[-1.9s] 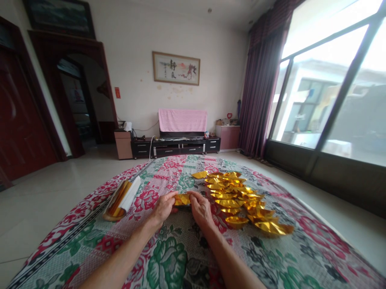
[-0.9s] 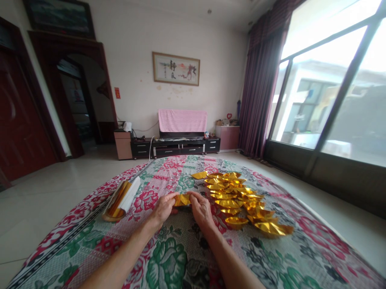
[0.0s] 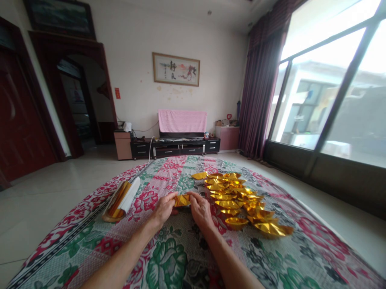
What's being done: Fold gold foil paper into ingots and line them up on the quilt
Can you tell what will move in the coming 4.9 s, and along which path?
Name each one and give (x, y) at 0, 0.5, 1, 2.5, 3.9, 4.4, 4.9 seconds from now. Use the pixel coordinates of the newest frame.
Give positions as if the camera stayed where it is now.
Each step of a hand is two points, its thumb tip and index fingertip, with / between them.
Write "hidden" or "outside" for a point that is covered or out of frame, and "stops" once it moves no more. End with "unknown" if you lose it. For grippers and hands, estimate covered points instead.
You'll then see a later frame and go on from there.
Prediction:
folded gold foil ingot: (182, 201) (183, 201) (182, 201) (182, 196) (182, 197) (184, 196) (181, 190)
left hand: (176, 201)/(179, 192) (176, 201)/(179, 192) (177, 201)/(179, 192) (174, 194)/(175, 190) (174, 189)/(175, 187) (172, 199)/(177, 196) (170, 194)/(174, 194)
right hand: (192, 196)/(186, 194) (192, 195)/(186, 193) (192, 195)/(187, 193) (193, 192)/(188, 190) (194, 192)/(189, 194) (197, 192)/(193, 194) (201, 192)/(194, 195)

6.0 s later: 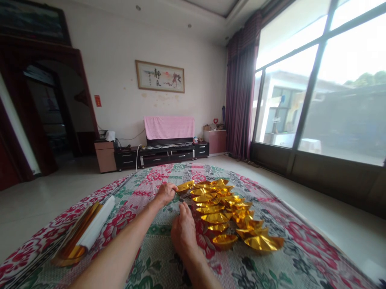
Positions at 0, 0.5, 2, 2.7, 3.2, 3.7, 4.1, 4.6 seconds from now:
left hand: (173, 191)/(178, 191) (172, 191)/(178, 187) (171, 192)/(177, 184) (155, 207)/(161, 200) (99, 211)/(105, 205) unknown
right hand: (179, 219)/(179, 205) (181, 219)/(179, 207) (179, 221)/(177, 210) (176, 223)/(170, 219) (149, 228)/(143, 219) (145, 237)/(138, 233) stops

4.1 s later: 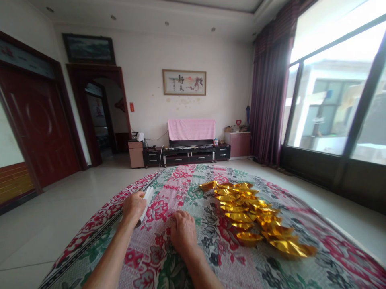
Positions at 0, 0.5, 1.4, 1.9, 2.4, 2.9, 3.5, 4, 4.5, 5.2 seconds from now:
gold foil sheet with white back: (147, 199) (146, 197) (183, 204) (186, 206) (183, 206) (189, 201) (187, 200) (185, 200) (185, 211) (186, 211)
left hand: (143, 200)/(145, 195) (147, 193)/(148, 193) (179, 213)/(184, 216) (187, 216)/(192, 221) (190, 215)/(192, 221) (191, 215)/(195, 212) (177, 199)/(178, 195) (178, 202)/(180, 199) (175, 215)/(183, 212) (177, 211)/(173, 221)
right hand: (177, 222)/(172, 219) (178, 222)/(172, 218) (198, 207)/(198, 198) (197, 210)/(203, 198) (195, 206)/(199, 200) (197, 204)/(195, 200) (195, 197)/(191, 194) (195, 199)/(191, 198) (198, 217)/(192, 214) (196, 212)/(199, 225)

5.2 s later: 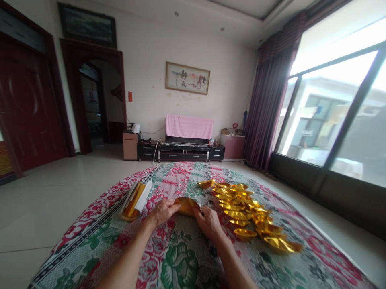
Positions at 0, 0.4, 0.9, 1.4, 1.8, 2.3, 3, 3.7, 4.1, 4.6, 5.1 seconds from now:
left hand: (178, 205)/(174, 215) (177, 206)/(179, 200) (178, 207)/(181, 198) (178, 203)/(175, 191) (178, 196)/(178, 196) (177, 197)/(174, 197) (176, 197)/(176, 197) stops
right hand: (197, 208)/(198, 220) (197, 208)/(196, 211) (196, 210)/(197, 206) (196, 203)/(196, 197) (195, 201)/(195, 193) (198, 198)/(192, 196) (201, 198)/(197, 195) (203, 197)/(200, 196) stops

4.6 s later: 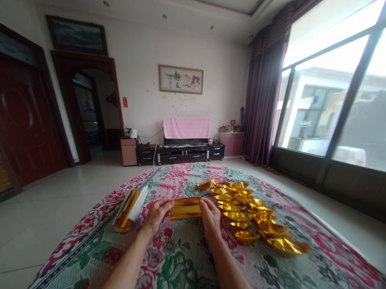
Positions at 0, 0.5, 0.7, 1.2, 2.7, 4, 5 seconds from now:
gold foil sheet with white back: (185, 209) (185, 208) (185, 208) (184, 214) (186, 218) stops
left hand: (173, 203)/(174, 203) (174, 203)/(174, 203) (174, 203)/(174, 204) (174, 207)/(174, 211) (180, 214)/(178, 214) (183, 224)/(179, 214) (183, 224)/(179, 214)
right hand: (201, 200)/(199, 199) (201, 200)/(199, 200) (201, 200)/(198, 200) (202, 208)/(198, 207) (194, 216)/(196, 216) (200, 227)/(196, 221) (193, 225)/(197, 217)

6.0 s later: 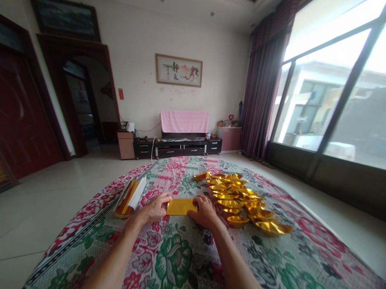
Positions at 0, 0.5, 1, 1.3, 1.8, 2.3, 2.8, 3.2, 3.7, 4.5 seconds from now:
left hand: (163, 209)/(174, 203) (177, 211)/(184, 213) (177, 213)/(181, 214) (175, 212)/(178, 213) (175, 210)/(179, 215) (175, 206)/(178, 205) (172, 204)/(177, 201) (173, 203)/(178, 198) (173, 203)/(177, 205) (173, 204)/(178, 204)
right hand: (190, 212)/(193, 206) (190, 212)/(193, 206) (191, 211)/(192, 197) (185, 206)/(178, 208) (186, 215)/(183, 214) (188, 207)/(183, 209) (188, 206)/(185, 207) (194, 203)/(190, 202) stops

